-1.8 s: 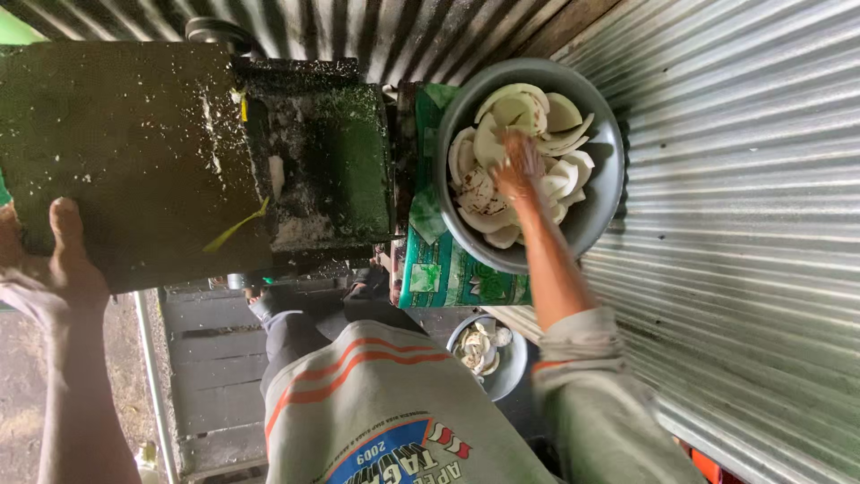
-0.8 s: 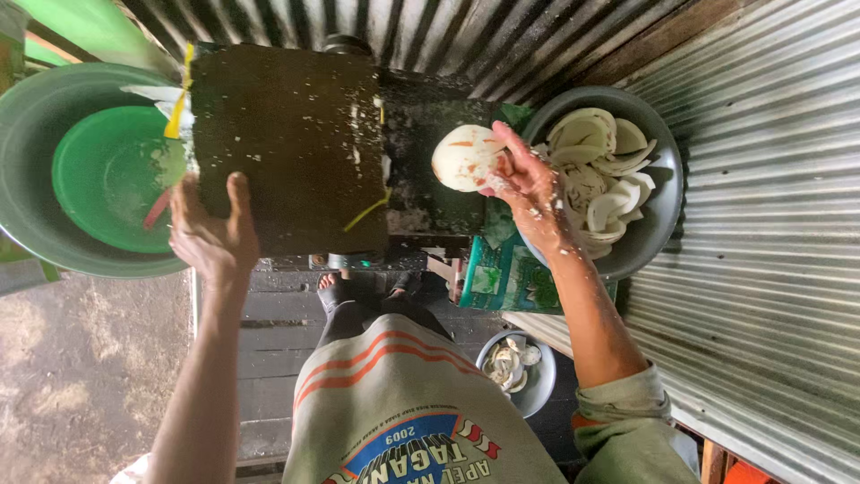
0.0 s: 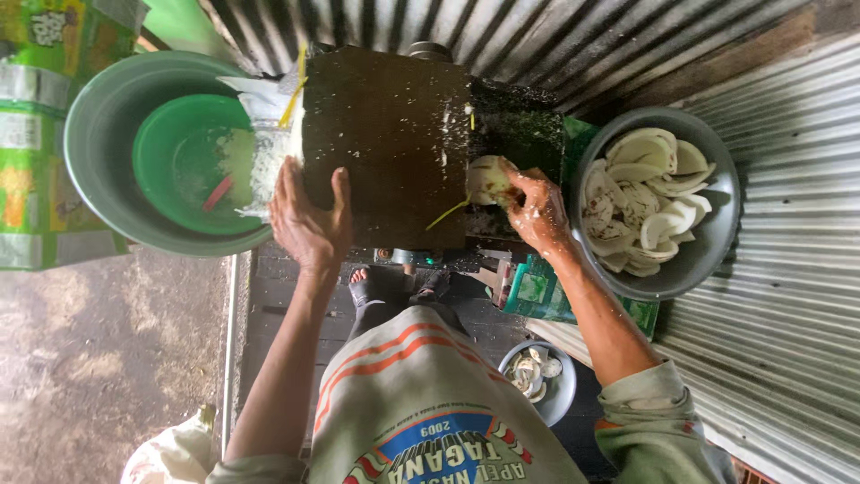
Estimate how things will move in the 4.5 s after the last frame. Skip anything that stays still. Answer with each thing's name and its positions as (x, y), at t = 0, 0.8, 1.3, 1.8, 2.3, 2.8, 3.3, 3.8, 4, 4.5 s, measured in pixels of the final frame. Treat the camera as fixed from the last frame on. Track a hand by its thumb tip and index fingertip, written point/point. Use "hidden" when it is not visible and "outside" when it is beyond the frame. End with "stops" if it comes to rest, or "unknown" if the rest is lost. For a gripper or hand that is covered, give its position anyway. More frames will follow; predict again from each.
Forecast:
stack of white coconut pieces: (489, 180) (484, 179) (478, 176) (481, 174) (475, 171) stops
right hand: (508, 196)/(501, 158) (503, 204)/(502, 191) (499, 189)/(496, 187) (507, 177)/(499, 180) (498, 178)/(497, 180) (497, 175)/(497, 179) (490, 181)/(486, 172) (483, 184)/(482, 170) (491, 173)/(483, 177) (488, 178)/(478, 170)

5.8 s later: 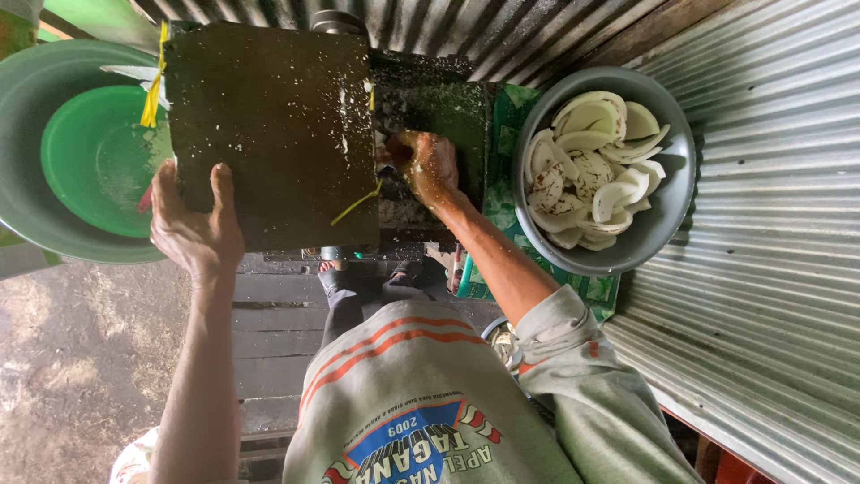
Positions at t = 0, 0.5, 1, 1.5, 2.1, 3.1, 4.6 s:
stack of speckled coconut pieces: hidden hidden (549, 196) (557, 194) (467, 143) (388, 144) (389, 152)
left hand: (220, 167)/(168, 161) (210, 173)/(180, 159) (213, 170)/(180, 169) (207, 180)/(177, 171) (210, 164)/(162, 158) (205, 161)/(149, 154) (206, 162)/(149, 158)
right hand: (408, 131)/(385, 155) (400, 150)/(402, 137) (540, 217)/(559, 199) (555, 190)/(575, 167) (481, 147)/(487, 116) (407, 151)/(402, 118) (403, 137)/(405, 140)

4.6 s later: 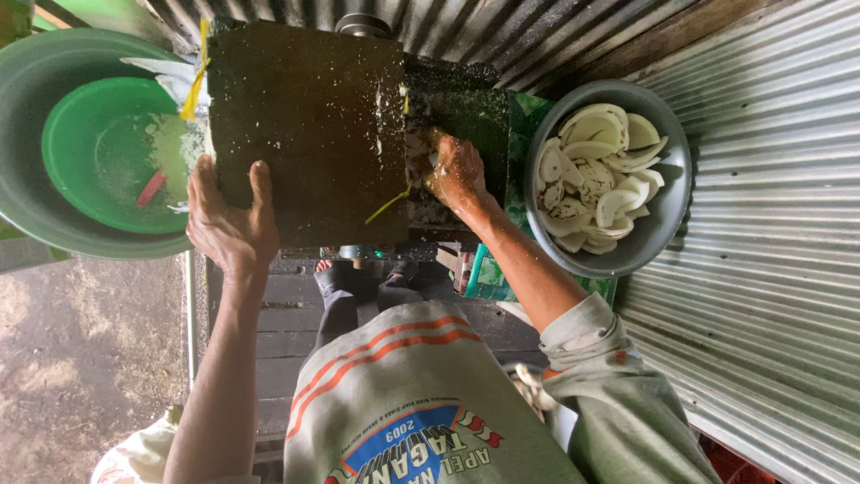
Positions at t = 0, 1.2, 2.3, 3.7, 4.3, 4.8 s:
right hand: (436, 141)/(436, 144) (433, 150)/(419, 158) (438, 161)/(449, 134) (449, 160)/(433, 146) (448, 141)/(450, 153) (445, 130)/(446, 153)

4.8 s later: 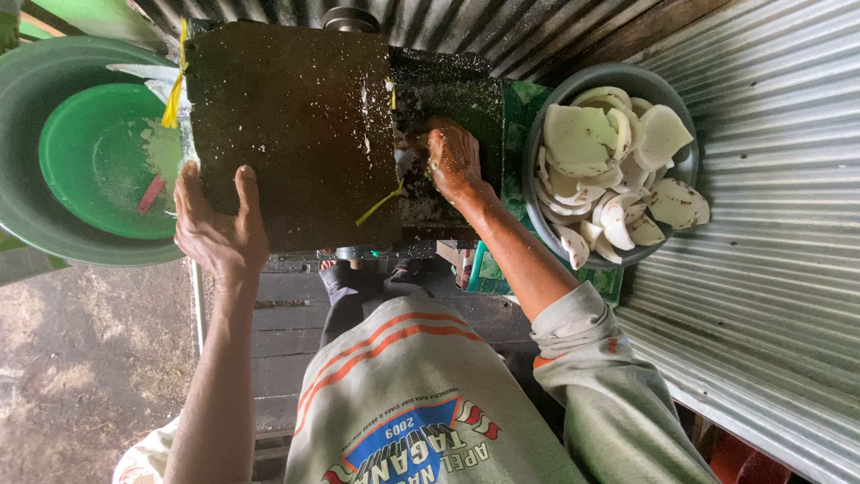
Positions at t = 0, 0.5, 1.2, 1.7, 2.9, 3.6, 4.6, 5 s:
stack of large curved coconut pieces: (579, 138) (579, 138) (579, 138) (579, 138) (577, 135) (481, 114) (423, 146) (419, 151)
left hand: (246, 168)/(189, 161) (246, 169)/(193, 162) (230, 169)/(201, 163) (244, 171)/(215, 158) (239, 174)/(212, 161) (244, 169)/(194, 163) (240, 169)/(187, 162) (240, 170)/(187, 162)
right hand: (436, 128)/(439, 151) (429, 123)/(412, 133) (431, 125)/(435, 149) (489, 136)/(484, 124) (546, 127)/(556, 103) (514, 132)/(515, 79) (436, 173)/(444, 123) (437, 179)/(438, 130)

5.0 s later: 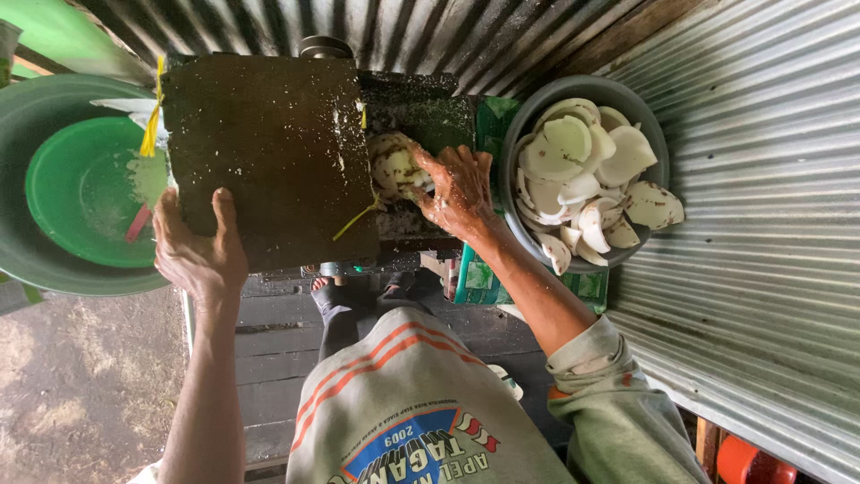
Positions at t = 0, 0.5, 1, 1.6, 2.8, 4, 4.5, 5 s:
right hand: (417, 193)/(413, 146) (420, 196)/(420, 165) (416, 193)/(418, 147) (428, 190)/(427, 167) (431, 188)/(430, 149) (406, 186)/(394, 149) (405, 180)/(404, 147) (424, 166)/(403, 141)

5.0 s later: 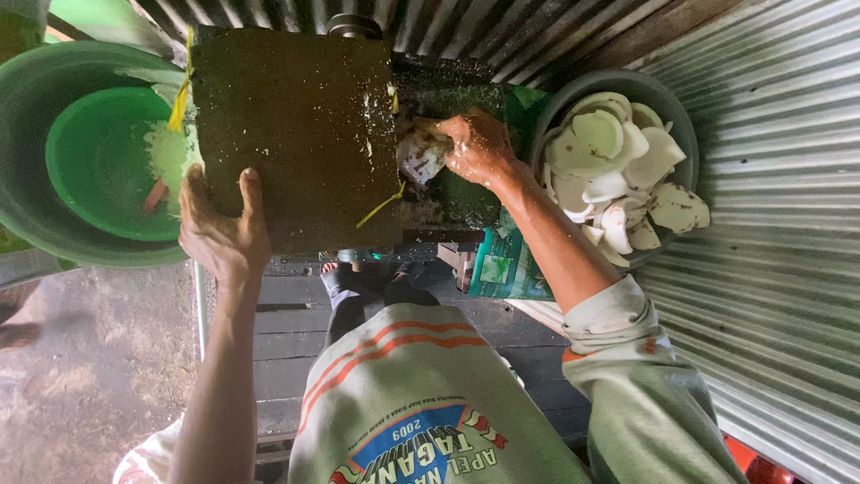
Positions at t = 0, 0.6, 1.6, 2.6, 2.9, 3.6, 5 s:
right hand: (453, 153)/(432, 127) (444, 158)/(439, 143) (448, 157)/(450, 158) (435, 152)/(441, 130) (434, 157)/(423, 149) (418, 154)/(415, 145) (420, 152)/(409, 155)

